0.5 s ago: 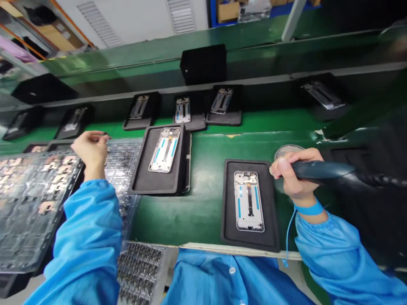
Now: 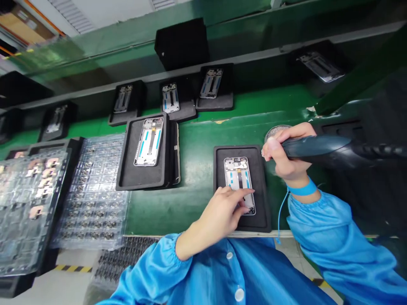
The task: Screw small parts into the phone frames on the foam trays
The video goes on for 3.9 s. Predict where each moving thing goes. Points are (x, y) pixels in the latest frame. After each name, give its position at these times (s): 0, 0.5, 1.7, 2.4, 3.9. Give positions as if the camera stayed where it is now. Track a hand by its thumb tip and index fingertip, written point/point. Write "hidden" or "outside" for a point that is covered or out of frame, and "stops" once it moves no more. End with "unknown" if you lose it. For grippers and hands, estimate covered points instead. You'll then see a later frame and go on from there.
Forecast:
dark teal electric screwdriver: hidden hidden (353, 113) (293, 159) (354, 140)
black foam tray with phone frame: (177, 100) (177, 100) (177, 100) (177, 100) (202, 97)
small dark phone component: (242, 206) (247, 210) (248, 181) hidden hidden
left hand: (242, 209)/(256, 195) (242, 208)/(243, 188) (243, 180)/(240, 157) (244, 179)/(244, 154) (232, 90)/(224, 83)

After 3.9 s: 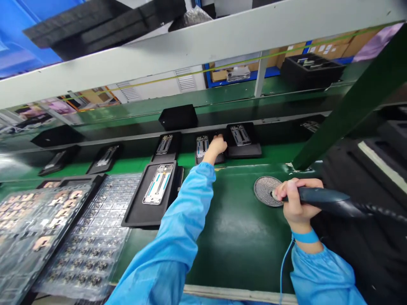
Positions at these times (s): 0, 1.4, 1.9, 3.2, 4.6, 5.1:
dark teal electric screwdriver: (316, 197) (309, 178) (306, 178) (249, 193) hidden hidden
black foam tray with phone frame: (209, 149) (232, 235) (242, 246) (237, 211) stops
left hand: (232, 146)/(226, 141) (226, 206)/(229, 191) (231, 215)/(233, 198) (234, 213)/(242, 203) (107, 254)/(115, 258) (106, 258)/(111, 254)
right hand: (287, 184)/(297, 188) (280, 172)/(293, 176) (279, 172)/(293, 177) (228, 194)/(239, 195) unknown

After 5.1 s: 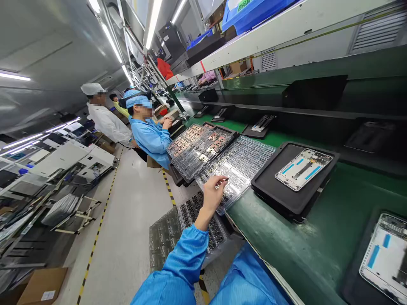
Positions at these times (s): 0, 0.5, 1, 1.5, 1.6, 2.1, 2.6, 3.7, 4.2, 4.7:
black foam tray with phone frame: (385, 263) (385, 263) (385, 263) (385, 263) (385, 263) (385, 263) (385, 263) (385, 263) outside outside
small dark phone component: (225, 180) outside outside outside outside outside outside hidden outside hidden
left hand: (225, 181)/(228, 181) outside (384, 274)/outside (383, 277)/(405, 249) (397, 285)/outside outside outside outside (360, 275)/outside outside

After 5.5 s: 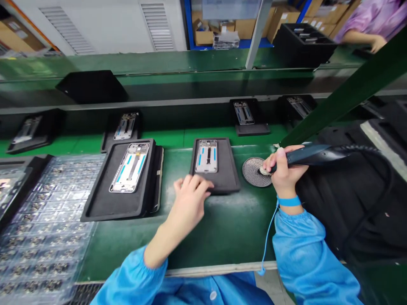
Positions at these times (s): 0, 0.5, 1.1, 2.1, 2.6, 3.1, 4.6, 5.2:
dark teal electric screwdriver: (310, 155) (298, 156) (269, 184) (258, 188) (256, 188) (258, 188) (236, 171) (229, 152)
black foam tray with phone frame: (214, 165) (214, 211) (206, 217) stops
left hand: (201, 189)/(212, 188) (206, 229)/(215, 226) (222, 201)/(230, 194) (227, 202)/(223, 202) (227, 201)/(224, 200) (227, 200)/(226, 199) (212, 191)/(218, 179) (202, 175)/(211, 164)
right hand: (277, 149)/(283, 154) (271, 151)/(280, 156) (237, 185)/(248, 184) (228, 189)/(240, 189) (230, 186)/(241, 188) (230, 186)/(242, 187) (209, 172)/(223, 170) (194, 169)/(212, 164)

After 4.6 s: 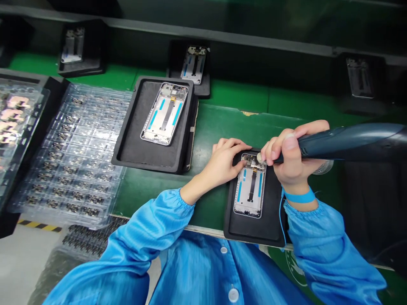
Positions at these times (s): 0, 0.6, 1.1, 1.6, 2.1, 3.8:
dark teal electric screwdriver: (334, 144) (314, 115) (325, 118) outside outside hidden
left hand: (242, 160)/(251, 149) (241, 141)/(254, 130) (266, 132)/(294, 109) (246, 160)/(252, 140) (245, 157)/(252, 137) (77, 125)/(73, 129)
right hand: (282, 136)/(293, 139) (251, 128)/(267, 128) (264, 126)/(273, 127) (405, 119)/outside (385, 120)/(382, 132) unknown

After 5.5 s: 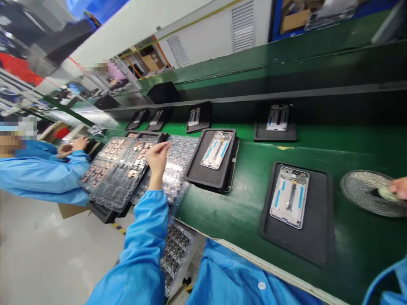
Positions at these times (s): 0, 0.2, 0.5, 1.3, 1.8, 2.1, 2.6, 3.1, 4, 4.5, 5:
dark teal electric screwdriver: hidden hidden outside outside (364, 213) (356, 212) (353, 216) outside outside outside outside
black foam tray with phone frame: (297, 210) (297, 210) (297, 210) (297, 210) (297, 210) (297, 210) (297, 210) (298, 200) (275, 109) stops
black foam tray with phone frame: (276, 122) (276, 122) (276, 122) (276, 122) (276, 122) (276, 122) (276, 122) (276, 122) (324, 118) (332, 139) (304, 200)
small dark phone component: (170, 145) (215, 158) (290, 215) (297, 219) (300, 219) (300, 219) (300, 219) (299, 220) hidden hidden hidden
left hand: (171, 139)/(172, 141) (210, 164)/(217, 155) (286, 212)/(291, 217) (293, 216)/(290, 197) (287, 212)/(297, 200) (287, 212)/(296, 201) (288, 212)/(299, 199) (291, 248)/(296, 215) (287, 137)/(290, 130) (294, 159)/(297, 160) (267, 224)/(276, 226)

